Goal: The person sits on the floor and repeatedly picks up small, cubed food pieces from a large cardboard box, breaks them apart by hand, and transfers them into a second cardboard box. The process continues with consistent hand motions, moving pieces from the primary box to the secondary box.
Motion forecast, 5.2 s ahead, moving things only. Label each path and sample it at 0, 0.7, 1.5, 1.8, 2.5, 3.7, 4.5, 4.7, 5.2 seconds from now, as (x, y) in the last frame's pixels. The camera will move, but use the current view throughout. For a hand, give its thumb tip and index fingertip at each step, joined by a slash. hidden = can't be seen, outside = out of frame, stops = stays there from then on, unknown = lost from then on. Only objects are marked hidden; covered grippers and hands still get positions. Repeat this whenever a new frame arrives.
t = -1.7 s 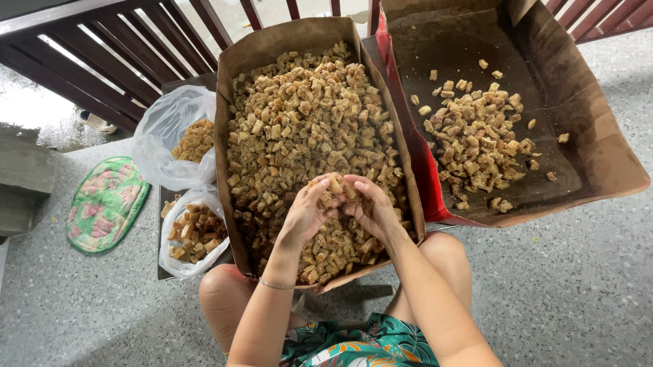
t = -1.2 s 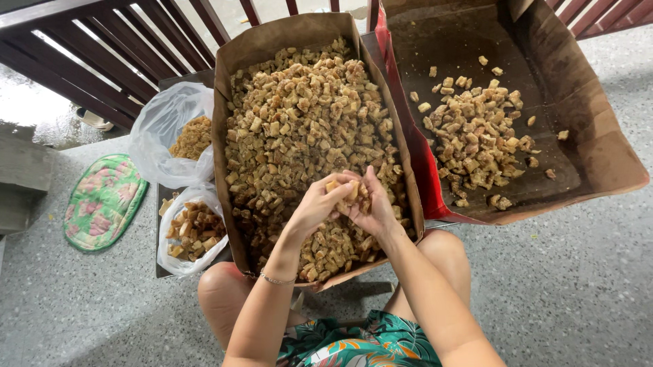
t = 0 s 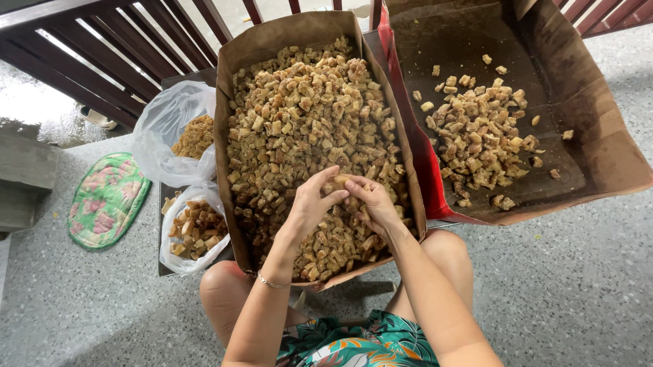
handful of golden-brown food cubes: (354, 194) (369, 188) (356, 193) (352, 194) (351, 194) (369, 191) (364, 195) (364, 189) (352, 191)
left hand: (344, 192)/(335, 166) (332, 176)/(346, 173) (323, 175)/(338, 165) (331, 179)/(331, 157) (341, 185)/(343, 171) (365, 194)/(367, 184) (349, 174)/(354, 161) (334, 180)/(338, 156) (339, 184)/(338, 164)
right hand: (351, 182)/(341, 177) (380, 167)/(368, 168) (377, 169)/(358, 170) (358, 179)/(344, 177) (353, 181)/(351, 174) (377, 169)/(367, 168) (383, 165)/(356, 167) (389, 163)/(363, 164) (360, 176)/(347, 172)

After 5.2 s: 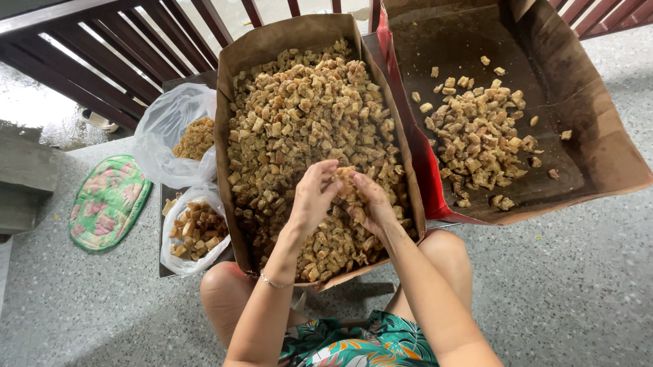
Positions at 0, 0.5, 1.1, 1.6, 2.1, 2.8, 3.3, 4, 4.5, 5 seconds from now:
handful of golden-brown food cubes: (350, 191) (351, 195) (352, 193) (363, 188) (355, 197) (369, 193) (484, 135) hidden hidden hidden
left hand: (337, 184)/(336, 164) (338, 179)/(341, 168) (337, 175)/(334, 164) (344, 180)/(348, 168) (349, 177)/(351, 175) (365, 183)/(372, 171) (310, 209)/(314, 192) (353, 216)/(356, 204) (334, 198)/(334, 172) (326, 184)/(332, 180)
right hand: (358, 176)/(345, 172) (356, 176)/(345, 181) (358, 176)/(350, 173) (377, 169)/(364, 170) (361, 174)/(350, 180) (380, 167)/(362, 167) (529, 117)/(510, 115) (406, 152)/(406, 149) (341, 189)/(336, 171) (343, 190)/(341, 177)

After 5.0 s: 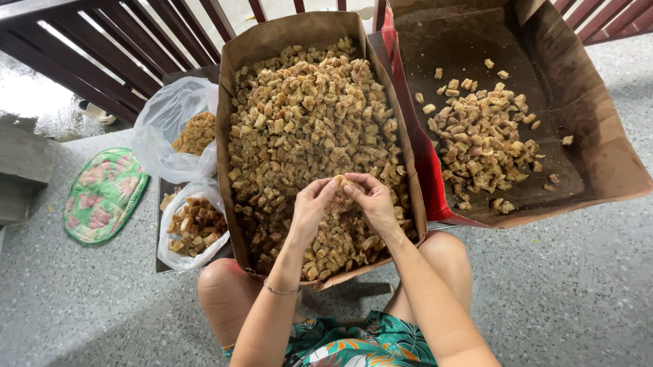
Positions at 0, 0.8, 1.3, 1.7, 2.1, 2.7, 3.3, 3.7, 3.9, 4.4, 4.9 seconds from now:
handful of golden-brown food cubes: (342, 183) (349, 195) (351, 190) (403, 161) (402, 175) (382, 183) (356, 193) (359, 196) (364, 191) (388, 179) (373, 190)
left hand: (333, 182)/(338, 179) (333, 180)/(345, 174) (326, 172)/(339, 164) (380, 218)/(394, 210) (381, 238)/(385, 226) (337, 192)/(327, 172) (340, 192)/(332, 165) (329, 178)/(336, 173) (344, 187)/(347, 177) (345, 198)/(347, 177) (323, 187)/(332, 171)
right hand: (350, 188)/(348, 175) (374, 171)/(346, 177) (366, 171)/(348, 173) (410, 148)/(403, 136) (421, 151)/(399, 153) (398, 159)/(375, 161) (349, 185)/(343, 181) (359, 176)/(352, 178) (374, 169)/(357, 168) (401, 161)/(395, 153) (379, 166)/(369, 167)

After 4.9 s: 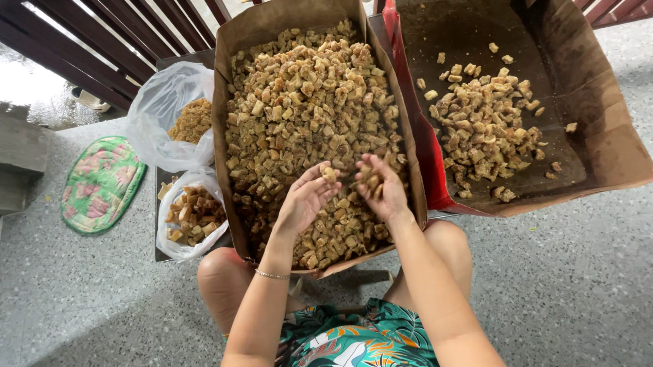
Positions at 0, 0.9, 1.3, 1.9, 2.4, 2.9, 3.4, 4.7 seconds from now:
handful of golden-brown food cubes: (371, 181) (356, 185) (353, 183) (355, 185) (363, 184) (508, 132) hidden hidden
left hand: (321, 179)/(329, 163) (345, 184)/(341, 164) (342, 184)/(338, 164) (333, 180)/(343, 170) (350, 185)/(358, 165) (328, 197)/(332, 181) (371, 236)/(367, 206) (349, 178)/(350, 163)
right hand: (377, 157)/(367, 158) (354, 174)/(347, 169) (362, 167)/(345, 170) (354, 177)/(349, 176) (379, 156)/(352, 161) (539, 101)/(518, 108) (432, 125)/(425, 126) (369, 158)/(348, 153)

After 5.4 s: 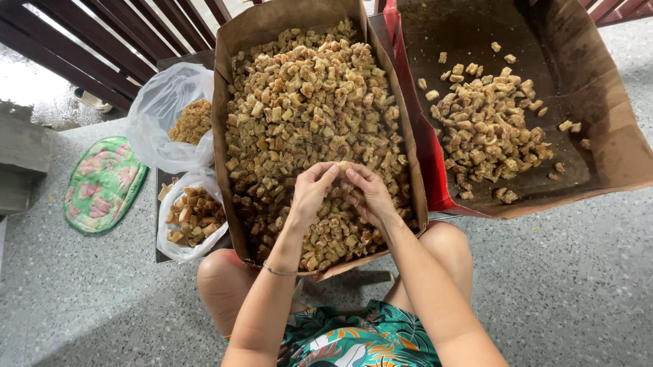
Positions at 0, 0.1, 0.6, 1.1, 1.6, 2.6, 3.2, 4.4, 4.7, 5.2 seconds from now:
handful of golden-brown food cubes: (352, 186) (352, 186) (366, 179) (363, 178) (384, 168) (367, 176) stops
left hand: (334, 168)/(339, 164) (335, 167)/(337, 160) (358, 173)/(361, 156) (340, 170)/(336, 139) (317, 186)/(312, 169) (329, 177)/(329, 149) (349, 179)/(352, 145) (358, 177)/(362, 162) (329, 176)/(330, 157) (309, 232)/(296, 206)
right hand: (352, 171)/(344, 164) (352, 169)/(348, 164) (384, 153)/(357, 150) (380, 156)/(357, 147) (404, 149)/(386, 139) (388, 155)/(363, 147) (377, 156)/(357, 151) stops

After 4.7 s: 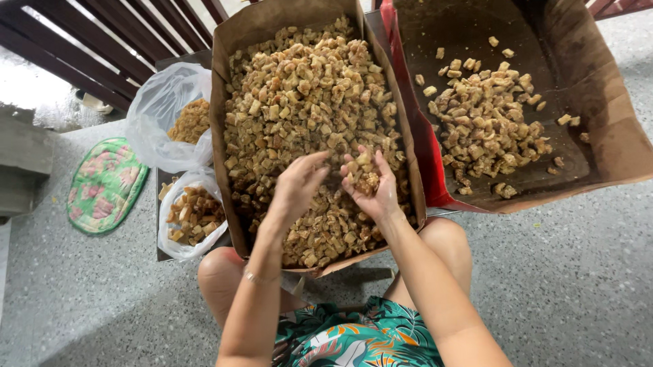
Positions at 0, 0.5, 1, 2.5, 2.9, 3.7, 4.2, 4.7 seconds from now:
handful of golden-brown food cubes: (363, 174) (360, 175) (362, 173) (356, 172) (359, 177) (355, 174) (357, 174) (453, 129)
left hand: (326, 173)/(327, 154) (308, 230)/(295, 204) (345, 190)/(340, 154) (320, 158)/(330, 151) (359, 166)/(356, 150) (331, 162)/(331, 161) (329, 152)/(331, 162) (303, 172)/(313, 166)
right hand: (379, 153)/(360, 148) (374, 155)/(359, 151) (386, 151)/(356, 144) (377, 154)/(351, 146) (377, 151)/(351, 155) (373, 154)/(346, 147) (376, 153)/(347, 147) (483, 110)/(455, 108)

